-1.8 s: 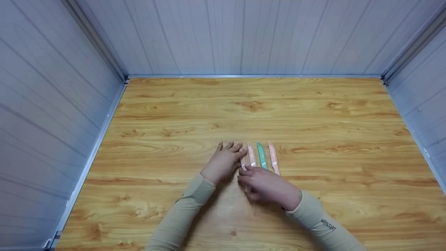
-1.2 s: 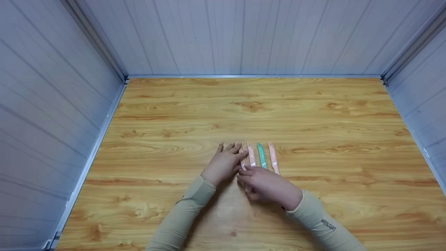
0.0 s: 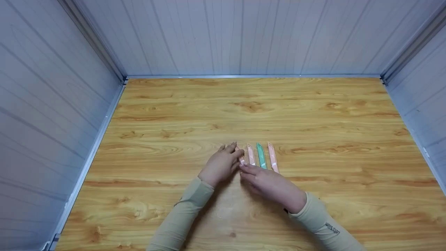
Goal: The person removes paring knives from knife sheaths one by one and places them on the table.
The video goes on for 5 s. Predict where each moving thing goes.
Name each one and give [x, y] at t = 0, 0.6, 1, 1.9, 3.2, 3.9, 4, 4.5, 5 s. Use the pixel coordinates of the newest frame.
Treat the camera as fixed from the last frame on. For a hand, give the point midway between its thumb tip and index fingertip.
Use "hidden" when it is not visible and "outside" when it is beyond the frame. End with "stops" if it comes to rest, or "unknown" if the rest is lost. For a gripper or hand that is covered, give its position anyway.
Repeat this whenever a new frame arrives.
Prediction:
pink paring knife with white blade: [244, 165] [246, 162] [249, 156] [254, 153] [260, 152] [261, 151] [261, 150] [263, 147] [267, 142]
pink knife sheath: [240, 153] [240, 150] [241, 145] [244, 142] hidden [249, 148] [249, 148] [251, 146] [255, 141]
left hand: [240, 155] [240, 151] [240, 145] [244, 142] [253, 142] [254, 146] [254, 147] [256, 144] [261, 138]
right hand: [242, 177] [248, 176] [251, 172] [255, 167] [263, 161] [266, 154] [267, 153] [265, 148] [266, 141]

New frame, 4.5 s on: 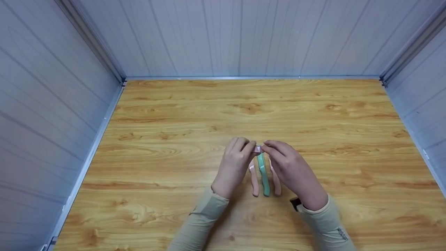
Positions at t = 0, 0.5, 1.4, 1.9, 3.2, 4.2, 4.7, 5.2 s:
pink paring knife with white blade: [262, 149] [265, 144] [266, 141] stops
pink knife sheath: [249, 149] [253, 144] [254, 141] [256, 142] [257, 143] [255, 144] [256, 144] hidden
left hand: [255, 146] [259, 141] stops
right hand: [263, 151] [264, 144] [264, 139] unknown

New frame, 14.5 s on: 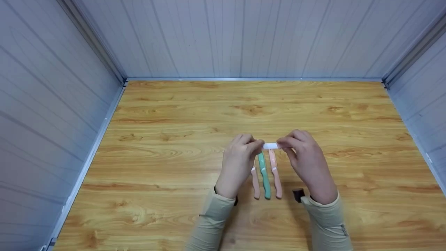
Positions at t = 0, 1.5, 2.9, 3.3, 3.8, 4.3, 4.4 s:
pink paring knife with white blade: [278, 146] [284, 145] [295, 137] [293, 138] [288, 140] [284, 143] [284, 143]
left hand: [260, 145] [256, 144] [245, 141] [243, 138] [246, 144] stops
right hand: [277, 145] [282, 143] [291, 136] [288, 137] [283, 141] [279, 140] [279, 140]

